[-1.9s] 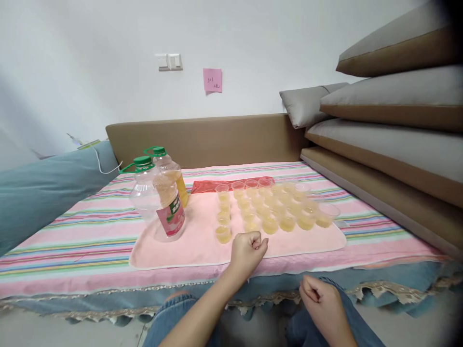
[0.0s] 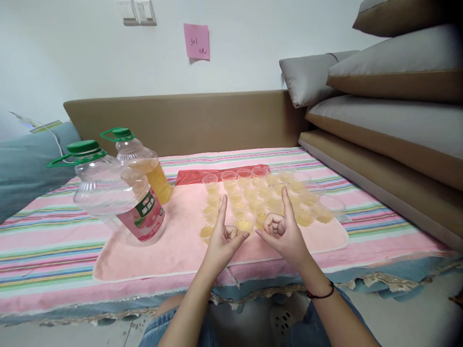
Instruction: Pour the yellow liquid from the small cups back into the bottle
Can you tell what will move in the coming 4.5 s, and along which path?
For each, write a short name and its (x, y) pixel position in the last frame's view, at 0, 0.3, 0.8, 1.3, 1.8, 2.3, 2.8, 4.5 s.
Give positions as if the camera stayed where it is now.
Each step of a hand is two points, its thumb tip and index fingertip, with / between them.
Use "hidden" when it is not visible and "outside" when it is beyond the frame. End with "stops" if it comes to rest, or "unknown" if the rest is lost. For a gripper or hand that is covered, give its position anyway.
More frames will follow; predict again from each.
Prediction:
green bottle cap: (83, 147) (83, 147) (83, 147) (83, 147) (83, 147) (83, 147) (80, 157) (166, 207)
left hand: (250, 229)/(222, 199) (248, 228)/(225, 197) (247, 227)/(219, 197) (245, 228)/(214, 198) (179, 224)/(165, 229) (150, 219)/(76, 230) (144, 224)/(83, 230) (146, 224)/(90, 229)
right hand: (258, 227)/(283, 187) (259, 226)/(286, 189) (255, 229)/(280, 189) (253, 231)/(277, 190) (251, 233)/(260, 237) (154, 195)/(162, 190) (75, 161)/(80, 143) (168, 212)/(171, 193)

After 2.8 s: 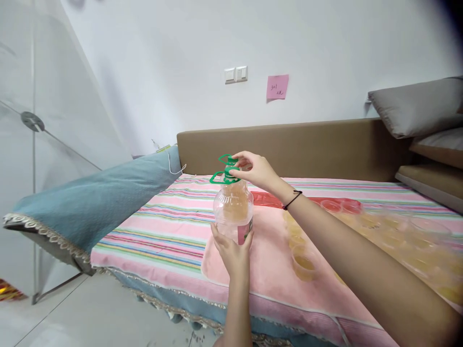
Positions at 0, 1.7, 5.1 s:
green bottle cap: (232, 170) (256, 218) (256, 218)
right hand: (230, 172)/(231, 160) (254, 223)/(256, 206) unknown

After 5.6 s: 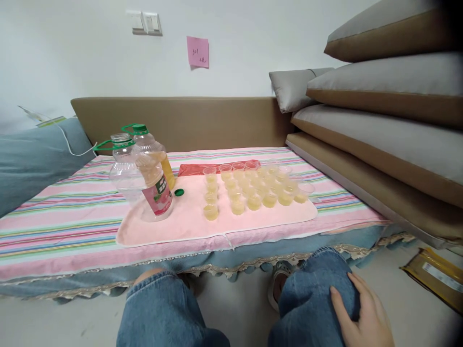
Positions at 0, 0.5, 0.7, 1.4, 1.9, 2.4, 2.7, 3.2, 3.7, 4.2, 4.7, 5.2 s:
small clear plastic cup: (211, 209) (211, 209) (211, 209) (209, 207) (208, 206) (217, 200) (220, 195) (224, 194) (225, 191) (228, 189) (235, 189) (230, 189)
small clear plastic cup: (303, 194) (303, 194) (303, 194) (305, 193) (308, 193) (290, 188) (277, 191) (276, 192) (278, 191) stops
right hand: (334, 289)/(344, 275) (332, 283)/(340, 265) (321, 252)/(321, 242) (296, 194)/(306, 190) (304, 191)/(314, 186) (283, 190)/(293, 180) (269, 193)/(277, 181) (267, 191)/(275, 182) (269, 191)/(276, 181) stops

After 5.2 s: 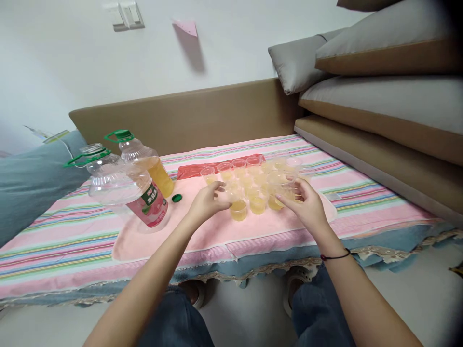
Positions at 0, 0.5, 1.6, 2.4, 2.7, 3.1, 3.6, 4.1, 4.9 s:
small clear plastic cup: (226, 196) (214, 206) (208, 213) stops
small clear plastic cup: (287, 192) (270, 196) (252, 195) (252, 193) (253, 190) (272, 187) (276, 186) (274, 187) (254, 193)
left hand: (230, 204)/(228, 187) (224, 212)/(213, 201) (218, 220)/(204, 212) stops
right hand: (275, 195)/(284, 179) (259, 198)/(266, 181) (253, 196)/(247, 182) (254, 197)/(247, 183) (252, 195)/(252, 179) (265, 191)/(272, 175) (270, 192)/(276, 176) (269, 193)/(273, 177) (254, 196)/(249, 182)

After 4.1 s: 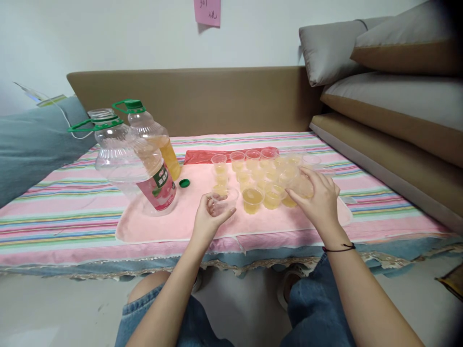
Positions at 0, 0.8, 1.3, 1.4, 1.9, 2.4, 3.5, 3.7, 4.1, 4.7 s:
small clear plastic cup: (224, 201) (223, 201) (223, 201) (223, 201) (224, 203) (226, 205) (243, 219) stops
small clear plastic cup: (297, 181) (274, 186) (293, 183) (294, 183) (281, 186) (282, 186) (281, 198) (274, 202) (257, 208) (253, 215)
left hand: (235, 209)/(219, 199) (234, 209)/(218, 199) (235, 209)/(218, 199) (236, 209)/(219, 199) (237, 211)/(220, 201) (240, 213)/(223, 202) (257, 229)/(243, 209) (260, 230)/(245, 209) (259, 228)/(244, 208) (254, 230)/(243, 210)
right hand: (290, 187)/(296, 170) (273, 189)/(270, 174) (292, 187)/(295, 170) (295, 187)/(295, 171) (294, 181)/(280, 176) (296, 182)/(280, 176) (271, 207)/(279, 183) (260, 215)/(267, 188) (256, 227)/(265, 183) (255, 229)/(263, 185)

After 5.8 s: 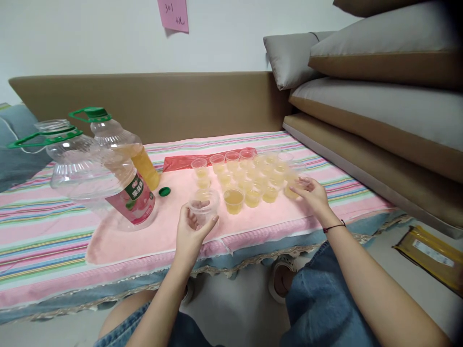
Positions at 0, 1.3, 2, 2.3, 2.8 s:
small clear plastic cup: (203, 209) (204, 210) (204, 210) (204, 210) (214, 213)
small clear plastic cup: (203, 205) (205, 206) (205, 206) (205, 206) (215, 209)
small clear plastic cup: (294, 187) (270, 181) (257, 185) (257, 185) (272, 179)
left hand: (218, 216)/(201, 206) (218, 218)/(202, 208) (218, 218)/(203, 208) (218, 218)/(202, 208) (227, 222)/(210, 209)
right hand: (289, 187)/(298, 179) (270, 187)/(269, 167) (266, 183)/(250, 178) (265, 184)/(250, 176) (267, 185)/(276, 168)

